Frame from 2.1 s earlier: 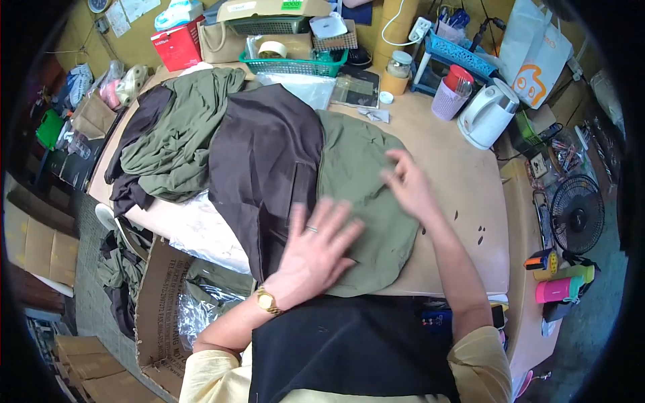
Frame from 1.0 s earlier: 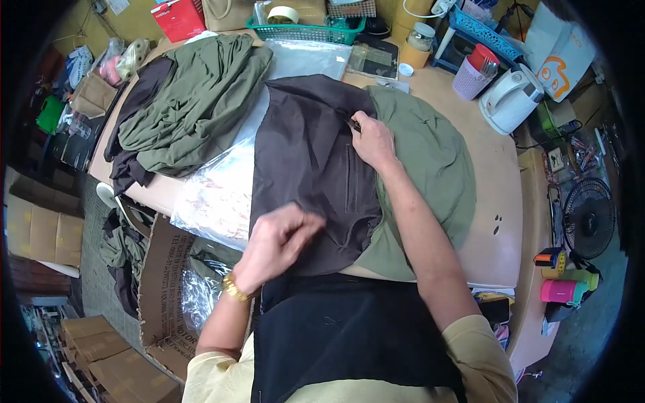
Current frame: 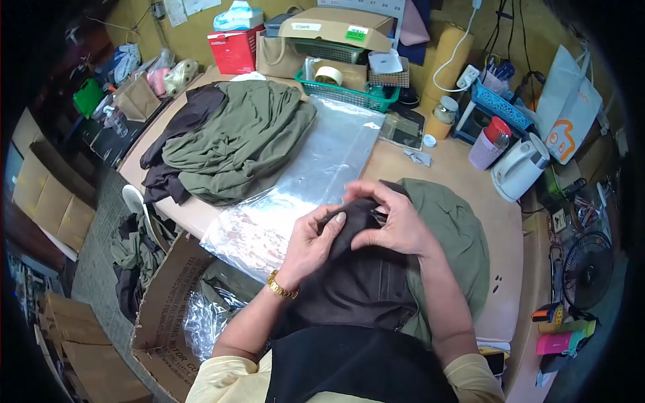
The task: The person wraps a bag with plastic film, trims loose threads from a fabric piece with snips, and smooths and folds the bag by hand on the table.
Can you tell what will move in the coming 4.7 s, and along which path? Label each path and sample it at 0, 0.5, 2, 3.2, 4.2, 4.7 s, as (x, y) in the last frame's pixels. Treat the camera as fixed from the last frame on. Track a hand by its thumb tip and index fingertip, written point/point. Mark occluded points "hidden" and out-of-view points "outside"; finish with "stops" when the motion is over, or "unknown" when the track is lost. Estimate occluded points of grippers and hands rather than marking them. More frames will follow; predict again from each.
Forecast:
olive green fabric bag with dark lining: (388, 264) (388, 268) (400, 272) (396, 262) (423, 220) (424, 225)
small black thread snips: (380, 215) (384, 216) (379, 216) (405, 196) (385, 209) (380, 229)
left hand: (345, 215)/(346, 199) (297, 202)/(304, 198) (342, 204)/(346, 209) (328, 190)/(322, 176) (319, 268)/(308, 283) (336, 244)/(336, 250)
right hand: (353, 240)/(353, 184) (357, 218)/(368, 215) (381, 225)/(387, 206) (391, 186)/(391, 197) (386, 208)/(385, 198) (357, 243)/(367, 221)

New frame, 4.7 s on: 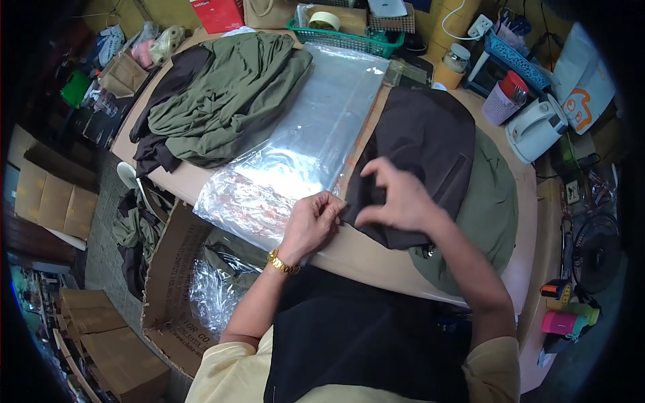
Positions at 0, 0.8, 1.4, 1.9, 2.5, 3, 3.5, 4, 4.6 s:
olive green fabric bag with dark lining: (438, 181) (432, 183) (410, 181) (407, 184) (417, 202) (423, 208) (414, 206) (406, 183) (422, 191)
small black thread snips: (387, 186) (376, 225) (329, 223) (327, 223) hidden hidden hidden hidden (511, 137)
left hand: (339, 201)/(339, 208) (332, 205)/(337, 202) (311, 215)/(318, 219) (311, 220)/(320, 223) (311, 196)/(300, 175) (352, 235)/(355, 211) (321, 261)/(326, 246) (360, 288)/(349, 282) (374, 288)/(368, 278)
right hand: (362, 201)/(373, 175) (359, 230)/(371, 221) (337, 225)/(335, 215) (334, 228)/(342, 235) (354, 244)/(363, 232) (375, 120)/(395, 111) (358, 121)/(376, 114) (436, 60)/(438, 64) (478, 115)/(477, 119)

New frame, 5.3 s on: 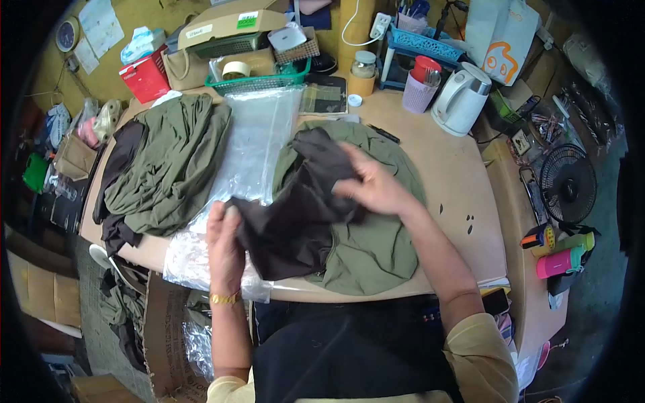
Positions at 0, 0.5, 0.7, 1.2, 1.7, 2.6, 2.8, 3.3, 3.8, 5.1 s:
olive green fabric bag with dark lining: (338, 212) (311, 161) (309, 153) (264, 227) (322, 197) (313, 198) (319, 183) (343, 136) (360, 148) (362, 189)
left hand: (243, 210)/(245, 207) (293, 198)/(294, 183) (255, 147)/(280, 125) (320, 228)/(324, 207) (292, 204)/(291, 182) (359, 220)/(358, 212) (370, 233)/(369, 225) (306, 209)/(309, 214) (294, 186)/(302, 196) (359, 261)/(350, 258)
right hand: (331, 197)/(329, 162) (336, 26)/outside (519, 45)/(513, 23) (349, 240)/(336, 214) (352, 229)/(374, 152) (343, 229)/(340, 211) (320, 179)/(317, 160) (327, 108)/(328, 88) (335, 147)/(329, 128) (332, 192)/(332, 174)

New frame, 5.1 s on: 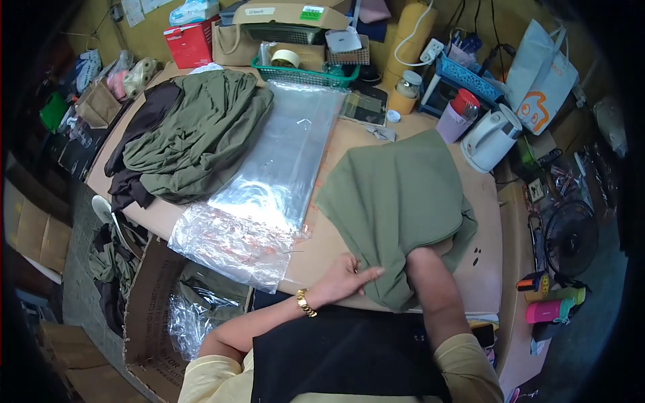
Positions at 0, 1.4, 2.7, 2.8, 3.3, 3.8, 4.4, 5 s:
olive green fabric bag with dark lining: (395, 201) (392, 197) (421, 177) (393, 189) (387, 196) (392, 205) (382, 208) (373, 216)
left hand: (376, 270)/(366, 265) (393, 263)/(399, 257) (330, 203)/(314, 182) (329, 184)/(313, 169) (351, 259)/(343, 240) (339, 260)/(330, 253) (305, 256)/(306, 237) (303, 188)/(295, 163)
right hand: (370, 198)/(370, 181) (402, 258)/(393, 258) (379, 190)/(392, 159) (374, 208)/(387, 174) (380, 227)/(386, 207) (341, 262)/(342, 252) (417, 231)/(414, 232) (440, 176)/(441, 171)

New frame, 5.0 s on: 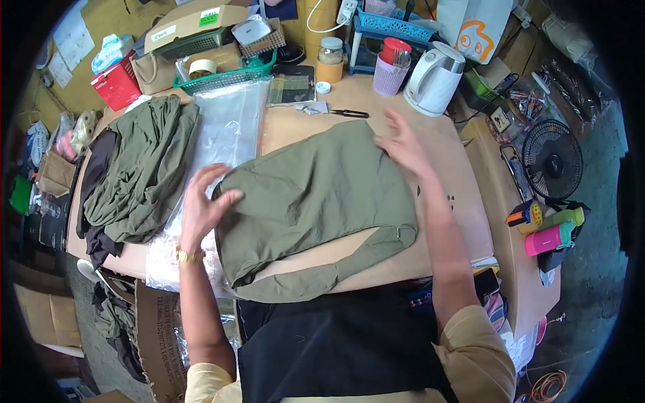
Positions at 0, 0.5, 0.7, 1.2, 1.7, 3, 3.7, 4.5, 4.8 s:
olive green fabric bag with dark lining: (314, 196) (296, 162) (290, 167) (303, 162) (299, 161) (300, 152) (309, 150) stops
left hand: (234, 191)/(221, 169) (273, 220)/(268, 204) (268, 254)/(253, 231) (339, 218)/(330, 220) (355, 196)/(332, 199) (348, 185)/(337, 195) (325, 214)/(316, 215) (358, 209)/(339, 198) (364, 198)/(355, 190)
right hand: (379, 133)/(380, 127) (363, 173)/(366, 167) (394, 168)/(396, 168) (392, 155)/(383, 174) (352, 199)/(342, 199) (353, 202)/(348, 191) (386, 169)/(374, 167) (356, 202)/(349, 194) (356, 238)/(358, 235)

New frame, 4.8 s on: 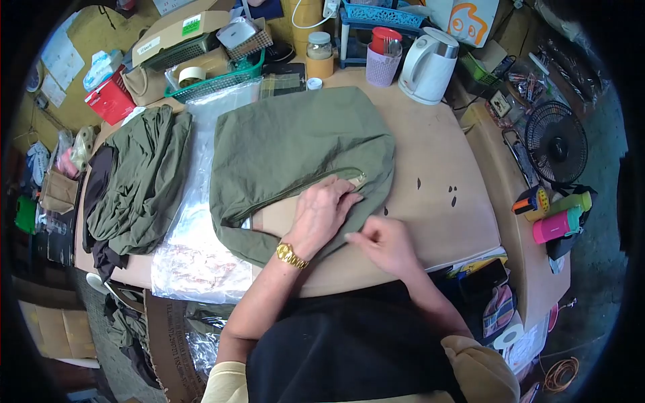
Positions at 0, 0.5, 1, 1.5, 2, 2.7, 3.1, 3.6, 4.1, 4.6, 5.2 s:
olive green fabric bag with dark lining: (300, 153) (294, 164) (299, 158) (299, 159) (307, 161) (319, 159) (313, 159) (311, 158) (306, 161) (298, 157) (297, 167)
left hand: (358, 197)/(349, 189) (315, 236)/(299, 236) (305, 227)/(297, 227) (298, 236)/(288, 229) (358, 220)/(346, 207) (361, 196)/(353, 198) (364, 197)/(351, 195) (365, 209)/(348, 203) (363, 221)/(344, 213) (342, 254)/(336, 249) (277, 222)/(291, 208)
right hand: (353, 238)/(356, 235) (346, 185)/(356, 185) (321, 216)/(333, 194) (347, 208)/(366, 189) (396, 216)/(393, 216) (381, 212)/(366, 207) (383, 197)/(369, 190) (369, 207)/(363, 197) (366, 191)/(374, 188) (348, 191)/(350, 183) (324, 227)/(324, 202)

